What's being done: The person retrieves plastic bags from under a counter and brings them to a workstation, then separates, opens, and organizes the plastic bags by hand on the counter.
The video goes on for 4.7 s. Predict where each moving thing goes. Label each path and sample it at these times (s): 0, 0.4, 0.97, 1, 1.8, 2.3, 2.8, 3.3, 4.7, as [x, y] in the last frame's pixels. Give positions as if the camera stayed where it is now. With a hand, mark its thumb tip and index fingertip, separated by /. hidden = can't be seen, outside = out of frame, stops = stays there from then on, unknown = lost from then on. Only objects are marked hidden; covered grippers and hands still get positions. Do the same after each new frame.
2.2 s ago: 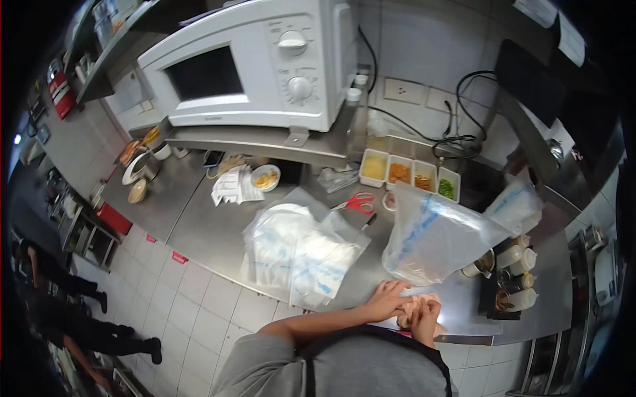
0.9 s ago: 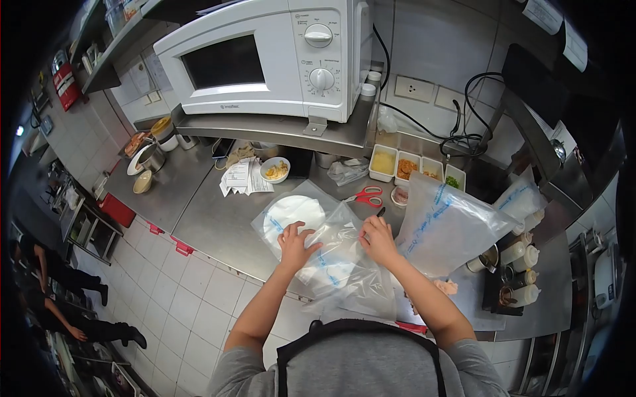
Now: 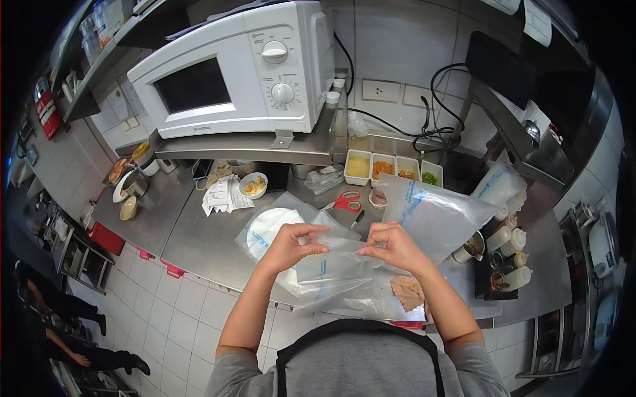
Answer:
clear plastic bag with blue print: [336, 276] [370, 294] [411, 244] [406, 244] [427, 222] stops
clear plastic bag with blue print: hidden [312, 243] [307, 244] [307, 244] [303, 245] [313, 267] [302, 267] [316, 264] [400, 267]
left hand: [328, 248]/[326, 241] [379, 280]/[369, 299] [397, 175]/[399, 190] [395, 183]/[397, 195] [334, 264]/[332, 259] [307, 268]/[298, 254] [264, 246]/[261, 244] [259, 223]/[271, 235] [367, 229]/[370, 221]
right hand: [361, 252]/[372, 251] [388, 245]/[388, 255] [476, 200]/[477, 205] [470, 203]/[472, 209] [438, 272]/[439, 274] [328, 243]/[330, 232] [322, 237]/[323, 231] [352, 232]/[353, 228] [434, 266]/[462, 234]

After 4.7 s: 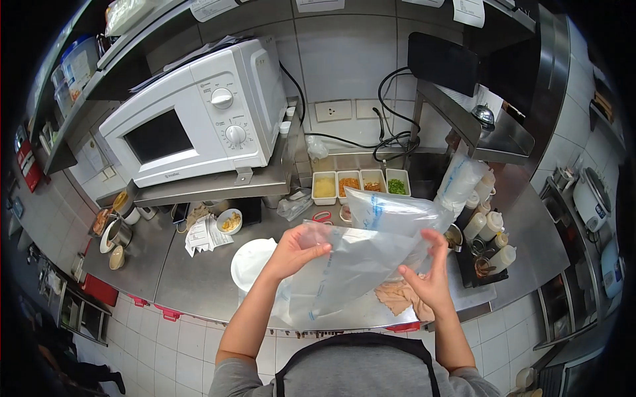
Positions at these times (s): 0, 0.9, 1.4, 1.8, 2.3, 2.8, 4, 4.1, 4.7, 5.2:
clear plastic bag with blue print: [353, 273] [386, 286] [398, 243] [399, 234] [397, 221] [397, 221] [397, 221] [397, 221] [397, 221] hidden
clear plastic bag with blue print: hidden [291, 279] [291, 279] [291, 279] [291, 279] [307, 289] [319, 286] [331, 283] [396, 273] [395, 241]
left hand: [329, 244]/[332, 237] [364, 291]/[352, 306] [351, 202]/[358, 223] [356, 246]/[360, 251] [347, 260]/[337, 249] [333, 308]/[334, 291] [297, 258]/[291, 256] [313, 268]/[306, 268] [352, 220]/[357, 234] [356, 255]/[356, 254]
right hand: [401, 267]/[422, 231] [397, 259]/[388, 259] [439, 234]/[436, 237] [411, 233]/[412, 234] [427, 259]/[427, 257] [312, 254]/[310, 246] [345, 252]/[353, 255] [361, 253]/[371, 261] [436, 244]/[436, 246] [409, 251]/[412, 245]

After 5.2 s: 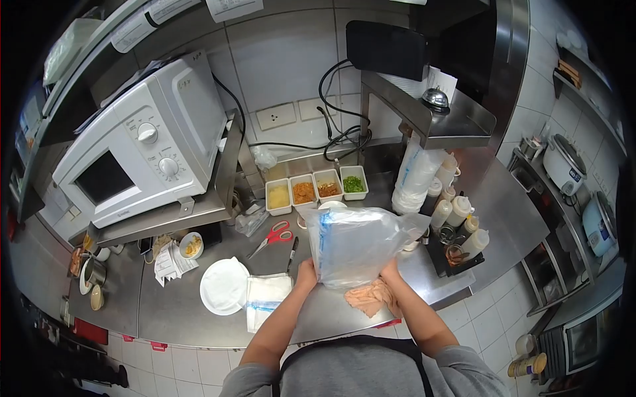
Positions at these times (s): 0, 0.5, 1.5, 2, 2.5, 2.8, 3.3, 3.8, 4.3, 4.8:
orange cleaning cloth: [372, 298] [372, 298] [427, 288] [470, 295] [444, 288] [435, 284] stops
crumpled clear bag of plastic bags: hidden hidden hidden hidden hidden hidden hidden [503, 276] [497, 270] [489, 280]
left hand: [319, 263]/[320, 261] [316, 263]/[313, 255] [324, 306]/[326, 297] [445, 315]/[450, 310] [437, 310]/[442, 309] stops
right hand: [373, 250]/[376, 243] [383, 251]/[384, 247] [420, 295]/[421, 278] [472, 325]/[475, 318] [472, 279]/[475, 278] [479, 263]/[479, 264] [487, 265]/[483, 264] [497, 285]/[500, 283] [488, 271]/[487, 270] [479, 289]/[478, 288]

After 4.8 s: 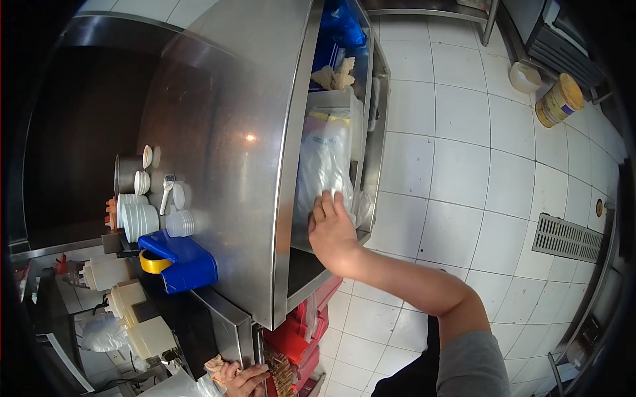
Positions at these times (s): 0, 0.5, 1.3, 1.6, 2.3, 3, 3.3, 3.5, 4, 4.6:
crumpled clear bag of plastic bags: [324, 174] [324, 165] [321, 187] [317, 201] [381, 369] outside hidden hidden hidden outside
left hand: [260, 384]/[266, 375] [260, 384]/[265, 375] [255, 383]/[264, 378] [255, 385]/[263, 379] outside outside unknown
right hand: [319, 225]/[321, 218] [333, 186]/[342, 152] [326, 179]/[335, 157] [306, 187]/[307, 166] [423, 384]/[442, 344] outside unknown

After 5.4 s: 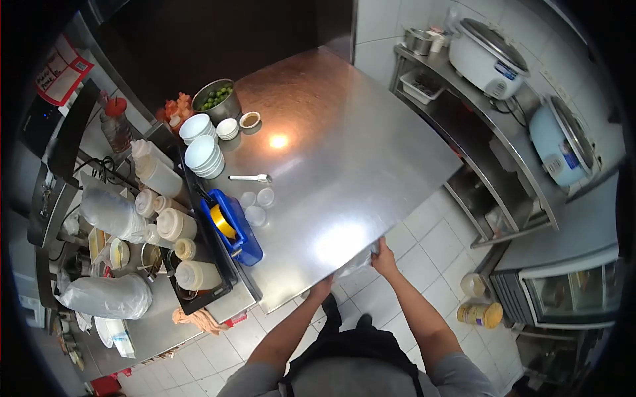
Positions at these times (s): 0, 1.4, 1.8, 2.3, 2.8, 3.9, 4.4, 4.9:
folded pack of plastic bags with blue stripe: [121, 337] [121, 337] [121, 337] [119, 334] [116, 335] [119, 339] [115, 352] [106, 347]
left hand: [336, 271]/[331, 267] outside [141, 382]/[132, 376] [119, 346]/[115, 344] [114, 346]/[105, 338] [115, 345]/[112, 339] [113, 361]/[105, 349] [112, 356]/[107, 344]
right hand: [373, 258]/[375, 243] outside [153, 367]/[147, 361] [129, 340]/[127, 326] [130, 347]/[127, 332] [135, 356]/[127, 341] [118, 358]/[120, 343] [112, 357]/[105, 342]

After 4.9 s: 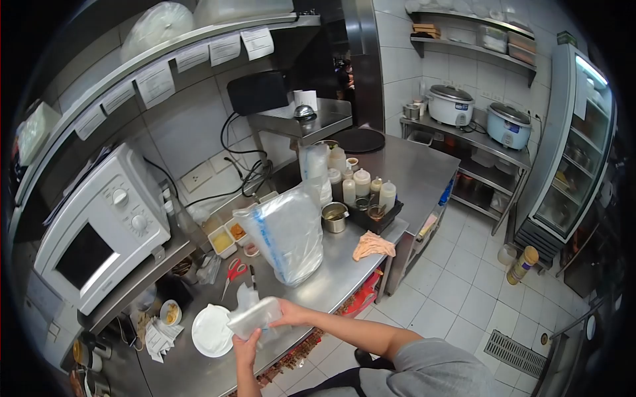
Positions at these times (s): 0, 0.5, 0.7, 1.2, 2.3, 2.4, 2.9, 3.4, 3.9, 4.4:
folded pack of plastic bags with blue stripe: [254, 318] [271, 316] [306, 309] [428, 257] hidden hidden hidden hidden hidden hidden
orange cleaning cloth: [374, 246] [374, 246] [374, 246] [374, 246] [365, 244] [369, 243] [357, 251] stops
left hand: [260, 332]/[250, 321] [273, 328]/[269, 323] [300, 317]/[296, 311] [412, 259]/[410, 253] [387, 245]/[383, 239] [383, 241]/[378, 235] [353, 341]/[344, 329] [345, 380]/[336, 372] [437, 317]/[430, 310] [428, 307]/[420, 307]
right hand: [270, 323]/[261, 303] [283, 330]/[272, 304] [316, 317]/[307, 309] [432, 264]/[425, 262] [434, 230]/[436, 224] [433, 234]/[433, 229] [364, 256]/[364, 253] [381, 318]/[378, 301] [468, 277]/[465, 271] [478, 228]/[473, 222]

